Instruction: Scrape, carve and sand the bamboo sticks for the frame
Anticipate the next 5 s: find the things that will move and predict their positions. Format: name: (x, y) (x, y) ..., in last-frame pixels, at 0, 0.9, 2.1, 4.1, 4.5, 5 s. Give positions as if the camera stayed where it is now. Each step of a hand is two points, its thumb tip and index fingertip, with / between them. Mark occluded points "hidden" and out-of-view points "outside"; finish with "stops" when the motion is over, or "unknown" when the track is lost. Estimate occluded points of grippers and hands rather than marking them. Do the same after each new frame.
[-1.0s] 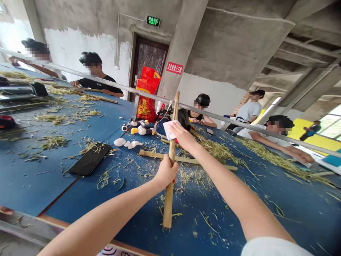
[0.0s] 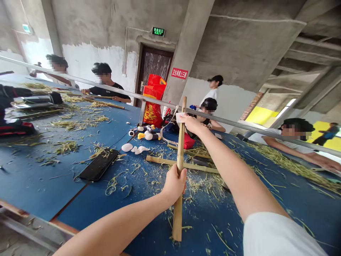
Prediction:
white sandpaper sheet: (180, 140) (181, 147) (188, 155) hidden (187, 148) (205, 162)
left hand: (186, 169)/(184, 173) (183, 163)/(184, 172) (190, 164)/(191, 171) (182, 162)/(187, 171) (184, 162)/(188, 170) (179, 162)/(184, 171)

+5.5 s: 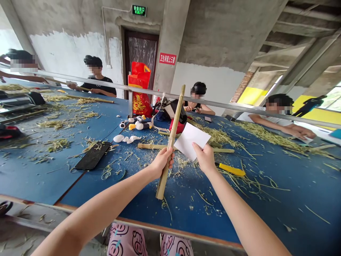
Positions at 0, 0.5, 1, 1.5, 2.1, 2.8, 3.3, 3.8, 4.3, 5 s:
long split bamboo stick: (171, 143) (168, 143) (170, 142) (171, 145) (164, 133) (161, 118) (159, 126) (161, 131) (162, 131) (163, 136)
white sandpaper sheet: (192, 142) (188, 142) (183, 141) (188, 139) (186, 140) (184, 139) (183, 139) (183, 140) (182, 141) (164, 131)
left hand: (174, 147)/(174, 152) (176, 154)/(169, 153) (167, 145)/(172, 152) (169, 145)/(176, 148) (161, 139)/(168, 140) (157, 133)/(163, 133) (157, 134)/(163, 134) (158, 136)/(164, 137) (159, 137)/(165, 139) (163, 138)/(166, 143)
right hand: (192, 143)/(192, 140) (191, 145)/(190, 141) (190, 149)/(185, 137) (193, 146)/(187, 136) (193, 146)/(185, 136) (191, 147)/(184, 138) (191, 148)/(183, 138) (191, 149)/(183, 138) (191, 149)/(182, 139) (174, 137)/(162, 128)

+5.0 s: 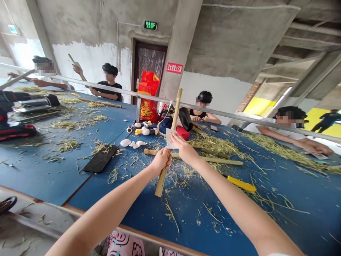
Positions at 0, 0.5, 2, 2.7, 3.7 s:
white sandpaper sheet: (171, 139) (172, 111) (171, 104) (167, 128) (173, 103)
left hand: (170, 146)/(173, 151) (167, 144)/(172, 151) (164, 142)/(169, 150) (165, 142)/(167, 152) (168, 143)/(169, 151)
right hand: (181, 145)/(169, 135) (177, 119)/(170, 114) (172, 112)/(169, 110) (176, 135)/(166, 128) (175, 109)/(170, 106)

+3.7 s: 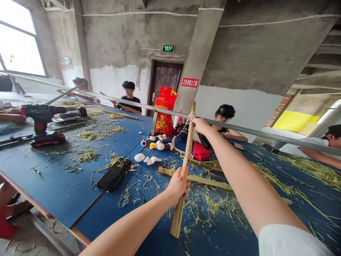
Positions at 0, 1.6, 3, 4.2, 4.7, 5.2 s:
white sandpaper sheet: (191, 118) (189, 117) (187, 156) (190, 116) (200, 174) (221, 193)
left hand: (186, 164)/(188, 175) (193, 176)/(189, 177) (196, 178)/(190, 177) (193, 179)/(189, 176) (192, 176)/(185, 176) (188, 172)/(195, 178)
right hand: (193, 124)/(187, 122) (188, 123)/(188, 123) (193, 165)/(183, 157) (188, 125)/(189, 121) (201, 173)/(191, 169) (234, 209)/(215, 187)

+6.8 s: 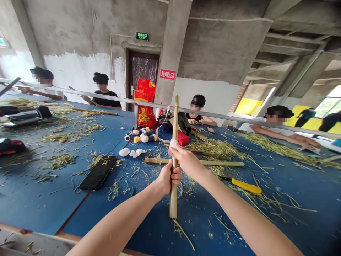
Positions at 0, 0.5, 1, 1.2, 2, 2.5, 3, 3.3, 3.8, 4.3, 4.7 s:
long split bamboo stick: (175, 156) (174, 156) (174, 155) (175, 155) (179, 115) (193, 146) (185, 151) (180, 153) (169, 158) (169, 164) (170, 160)
white sandpaper sheet: (173, 146) (174, 145) (174, 144) (174, 144) (208, 166) (242, 158) (256, 168) (245, 166) (244, 167) (239, 172) (239, 173)
left hand: (173, 159)/(177, 166) (172, 159)/(177, 165) (172, 158)/(177, 165) (172, 158)/(178, 165) (169, 146)/(167, 147) (157, 150)/(158, 142) (155, 151)/(158, 144) (153, 152)/(160, 145) (180, 164)/(187, 150) (183, 170)/(179, 161) (189, 166)/(187, 158)

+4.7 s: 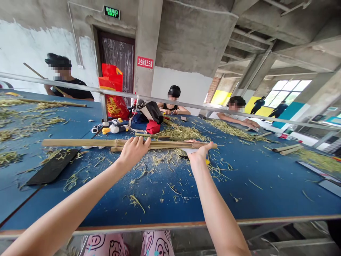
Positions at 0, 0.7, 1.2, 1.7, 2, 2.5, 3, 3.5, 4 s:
long split bamboo stick: (133, 144) (138, 157) (125, 166) (122, 166) (121, 165) (121, 166) (121, 166) (122, 167) (118, 170)
white sandpaper sheet: (192, 148) (235, 145) (196, 166) (231, 163) (198, 160) (192, 150) (190, 150) (194, 152) (192, 156)
yellow utility knife: (207, 161) (207, 161) (207, 161) (207, 161) (193, 153) (226, 156) stops
left hand: (148, 146)/(148, 141) (153, 159)/(157, 151) (151, 162)/(154, 156) (147, 162)/(152, 157) (142, 163)/(150, 155) (149, 161)/(153, 158) (149, 161)/(153, 158) (149, 162)/(152, 159) (152, 164)/(152, 163)
right hand: (212, 141)/(200, 143) (246, 146)/(244, 140) (194, 168)/(188, 162) (215, 158)/(209, 155) (201, 163)/(187, 157) (197, 157)/(185, 149) (192, 156)/(180, 152) (198, 157)/(186, 151) (198, 162)/(185, 155)

